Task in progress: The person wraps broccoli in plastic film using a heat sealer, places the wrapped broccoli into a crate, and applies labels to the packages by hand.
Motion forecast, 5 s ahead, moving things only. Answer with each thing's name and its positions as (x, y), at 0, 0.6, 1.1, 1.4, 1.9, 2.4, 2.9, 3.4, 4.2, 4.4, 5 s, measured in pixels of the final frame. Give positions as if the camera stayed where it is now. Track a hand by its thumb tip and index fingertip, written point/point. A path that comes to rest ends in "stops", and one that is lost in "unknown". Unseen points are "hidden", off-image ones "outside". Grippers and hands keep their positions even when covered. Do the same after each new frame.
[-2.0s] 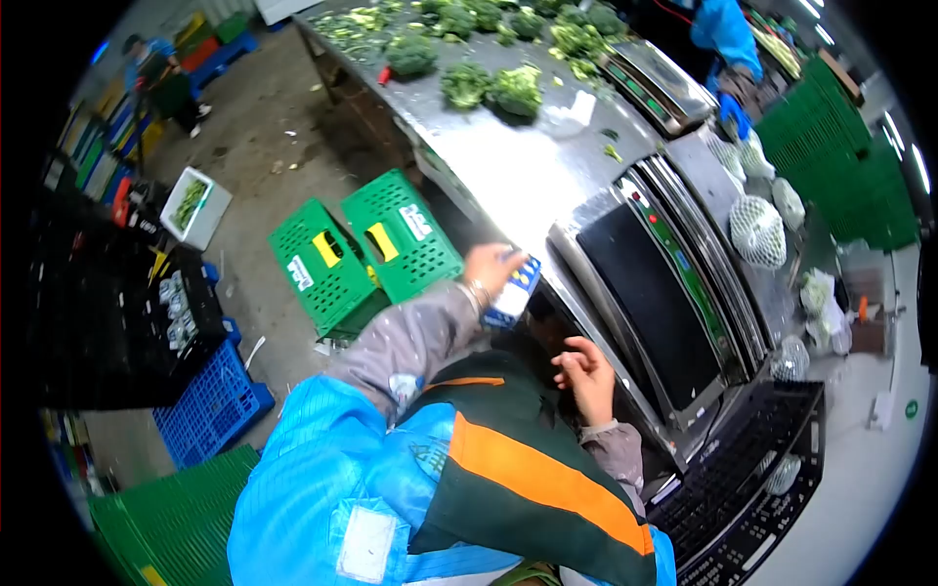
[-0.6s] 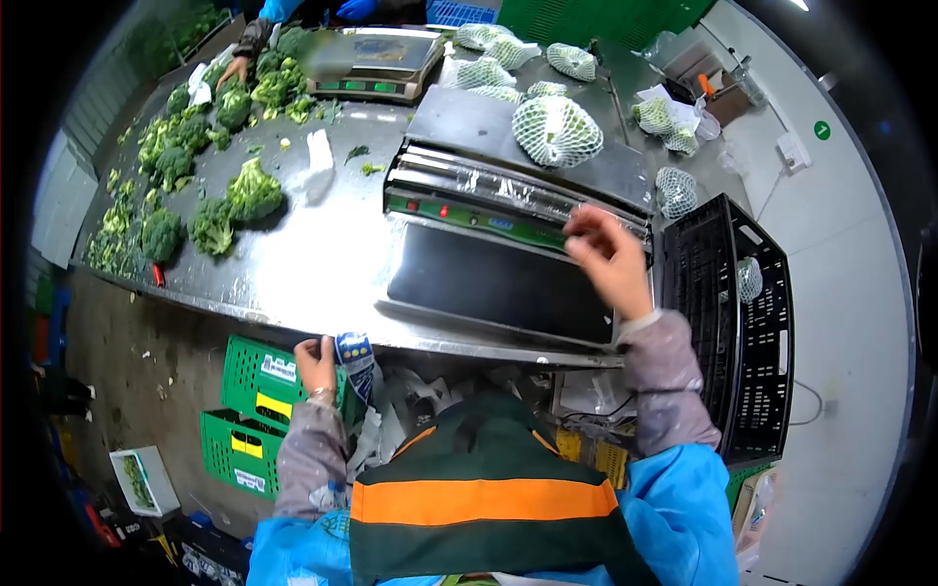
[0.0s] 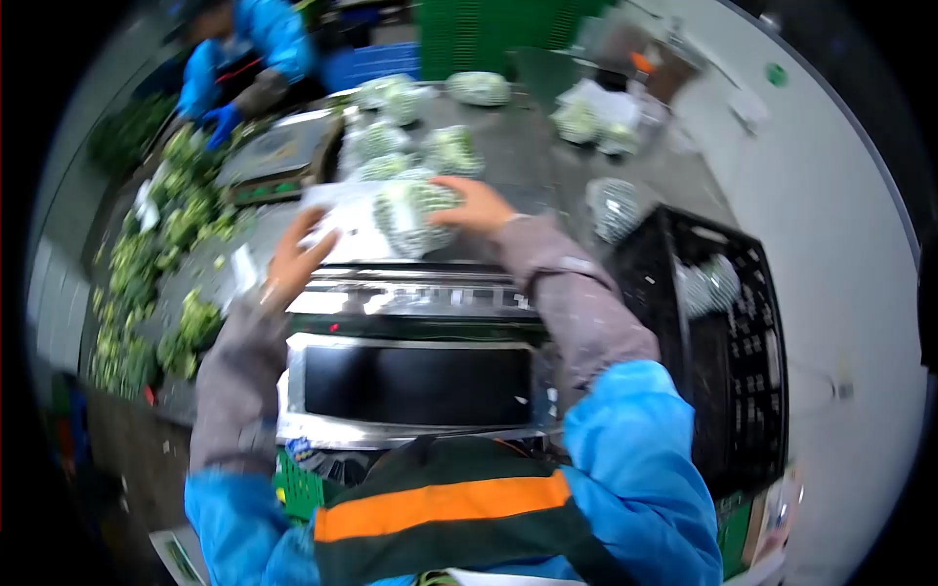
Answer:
broccoli in white foam net: (415, 214) (412, 222) (412, 222) (412, 222) (413, 216) (425, 388) (433, 391) (406, 485) (691, 401) (741, 350) hidden
clear plastic film: hidden hidden (423, 293) (363, 269) (418, 225) (427, 372) (435, 389) hidden hidden hidden hidden
left hand: (334, 237)/(323, 211) (337, 214)/(342, 198) (345, 288)/(351, 280) (252, 262)/(277, 267) (395, 251)/(401, 209) (392, 416)/(409, 402) (373, 352)/(368, 364) (451, 429)/(472, 418) (616, 324)/(640, 342) (660, 360)/(665, 359) (468, 368)/(456, 376)
right hand: (431, 221)/(430, 185) (487, 235)/(484, 190) (513, 290)/(515, 292) (570, 215)/(577, 238) (435, 250)/(432, 199) (460, 405)/(456, 403) (511, 370)/(515, 385) (398, 450)/(422, 438) (751, 395)/(710, 330) (777, 351)/(757, 328) (650, 167)/(649, 155)

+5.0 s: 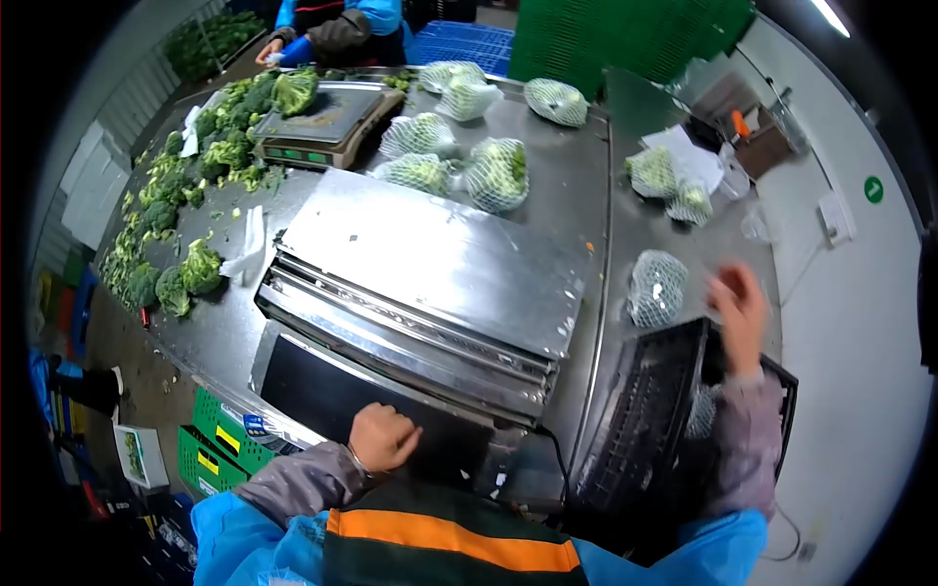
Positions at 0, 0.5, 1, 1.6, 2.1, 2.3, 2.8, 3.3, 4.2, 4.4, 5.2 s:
leafy broccoli in white foam net: (415, 173) (415, 173) (407, 140) (394, 227) (420, 253) (421, 257) (421, 257) (421, 257) (421, 257) (421, 257) (364, 424)
clear plastic film: hidden hidden hidden hidden hidden hidden hidden (391, 321) (356, 348) (254, 311) (367, 385)
left hand: (418, 433)/(404, 436) (412, 429)/(403, 429) (413, 431)/(402, 432) (324, 241)/(331, 210) (390, 186)/(412, 202) (303, 262)/(305, 244) (303, 277)/(299, 257) (310, 289)/(316, 270) (278, 273)/(277, 277) (174, 220)/(179, 221) (317, 429)/(341, 430)
right hand: (713, 284)/(718, 267) (440, 147)/(460, 117) (418, 136)/(419, 107) (417, 185)/(439, 170) (447, 253)/(459, 255) (515, 339)/(524, 326) (516, 377)/(524, 352) (512, 368)/(512, 363) (516, 380)/(516, 380) (606, 370)/(592, 379) (380, 467)/(392, 432)

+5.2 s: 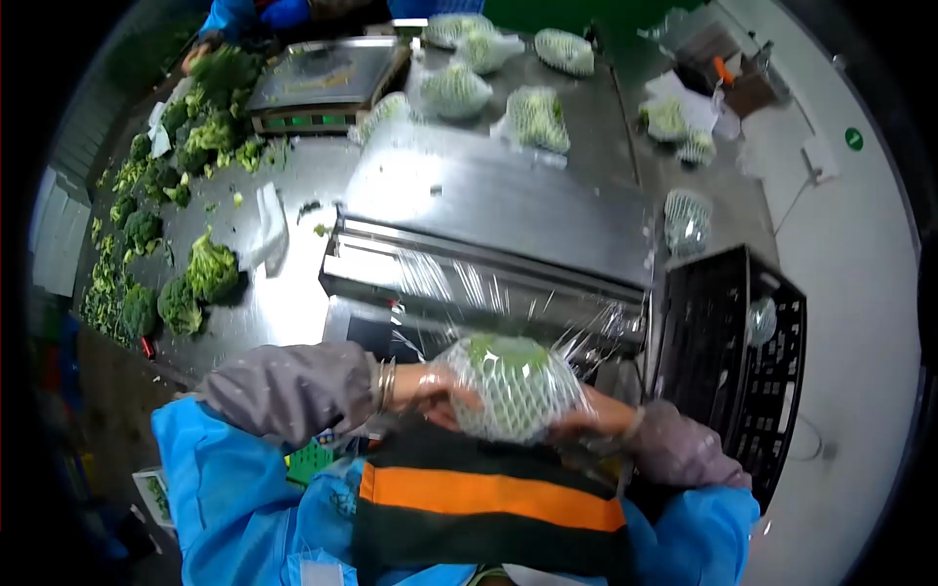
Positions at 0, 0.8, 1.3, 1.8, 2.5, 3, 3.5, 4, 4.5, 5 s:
leafy broccoli in white foam net: (509, 387) (557, 386) (527, 464) (535, 491) (767, 387) (743, 373) stops
broccoli in white foam net: (454, 92) (454, 92) (454, 92) (454, 92) (454, 92) (454, 92) (451, 91) (477, 103) (516, 208) (506, 212)
left hand: (476, 407)/(486, 402) (520, 361)/(519, 353) (535, 454)/(540, 438) (520, 478)/(534, 455) (637, 387)/(645, 387) (469, 369)/(465, 389) (462, 378)/(452, 379) (458, 372)/(457, 369) (470, 224)/(452, 184) (390, 242)/(417, 178)
right hand: (549, 423)/(530, 388) (560, 391)/(568, 391) (518, 484)/(566, 462) (541, 457)/(533, 437) (775, 403)/(772, 387) (779, 370)/(786, 367) (460, 64)/(485, 67) (483, 88)/(491, 74) (534, 191)/(518, 165) (642, 272)/(645, 250)

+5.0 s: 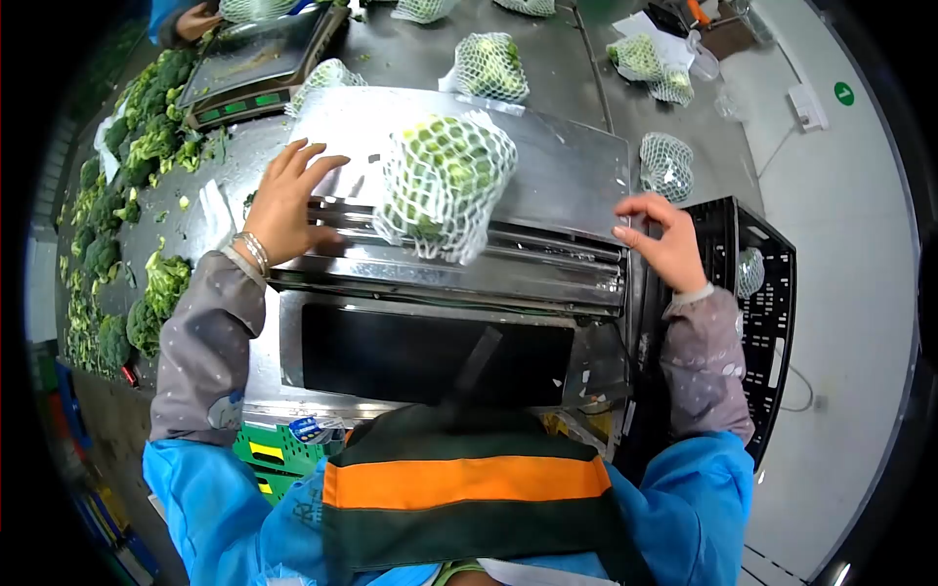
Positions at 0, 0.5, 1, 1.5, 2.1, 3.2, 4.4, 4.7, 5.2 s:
broccoli in white foam net: (446, 183) (446, 183) (446, 183) (446, 183) (446, 183) (446, 183) (468, 387) (479, 377) (472, 461)
clear plastic film: hidden hidden hidden (471, 255) (469, 250) (422, 112) (466, 376) (475, 373) hidden
left hand: (327, 231)/(344, 156) (324, 232)/(360, 147) (338, 232)/(347, 190) (345, 233)/(343, 222) (344, 210)/(345, 217) (208, 95)/(233, 56) (404, 457)/(405, 410) (399, 325)/(394, 329) (493, 411)/(497, 411)
right hand: (618, 236)/(621, 210) (594, 270)/(598, 250) (593, 262)/(597, 262) (607, 273)/(608, 271) (600, 250)/(596, 253) (672, 58)/(652, 47) (543, 433)/(527, 408) (553, 378)/(547, 387) (476, 474)/(538, 457)

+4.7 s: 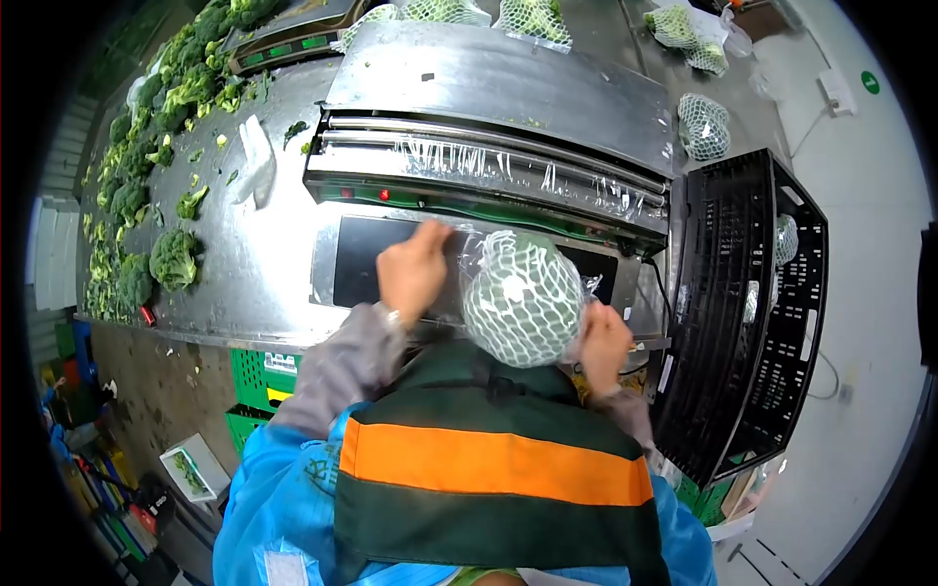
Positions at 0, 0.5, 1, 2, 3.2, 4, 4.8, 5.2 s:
broccoli in white foam net: (522, 299) (516, 370) (528, 418) (817, 355) (768, 285) hidden hidden hidden
broccoli head, later in foam net: outside outside outside outside hidden (309, 81) outside (547, 93)
left hand: (443, 233)/(438, 238) (544, 312)/(544, 322) (512, 389)/(533, 366) (816, 317)/(823, 298) (758, 319)/(773, 291) (285, 70)/(262, 84) outside (576, 28)/(548, 35)
right hand: (596, 309)/(590, 319) (526, 370)/(594, 357) (508, 369)/(510, 332) (827, 379)/(819, 353) (772, 294)/(766, 308) (716, 217)/(720, 185) (604, 62)/(604, 22) (577, 39)/(565, 52)

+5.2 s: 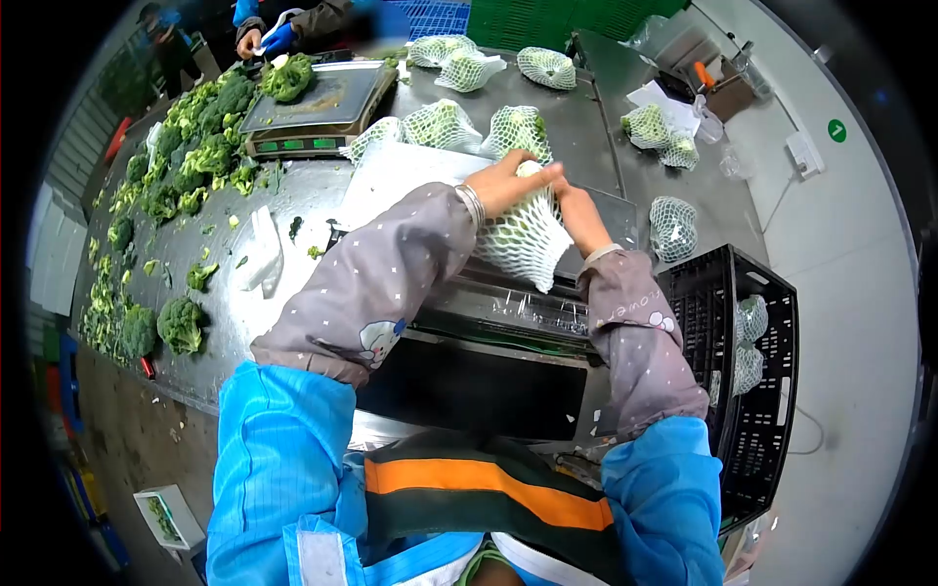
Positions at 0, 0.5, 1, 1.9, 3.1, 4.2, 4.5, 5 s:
broccoli head, later in foam net: (525, 227) (497, 210) (497, 210) (497, 401) (465, 477) (515, 490) (648, 460) hidden
clear plastic film: hidden (505, 293) (478, 177) (498, 383) hidden hidden hidden hidden
left hand: (551, 170)/(529, 169) (405, 275)/(431, 260) (277, 131)/(310, 109) (446, 427)/(475, 398) (494, 406)/(500, 403) (497, 471)/(518, 423) (601, 389)/(621, 400) (606, 419)/(612, 419)
right hand: (553, 175)/(543, 183) (591, 311)/(577, 300) (700, 127)/(682, 124) (530, 448)/(516, 400) (461, 459)/(530, 433) (523, 430)/(503, 404) (644, 469)/(661, 412) (719, 435)/(705, 429)

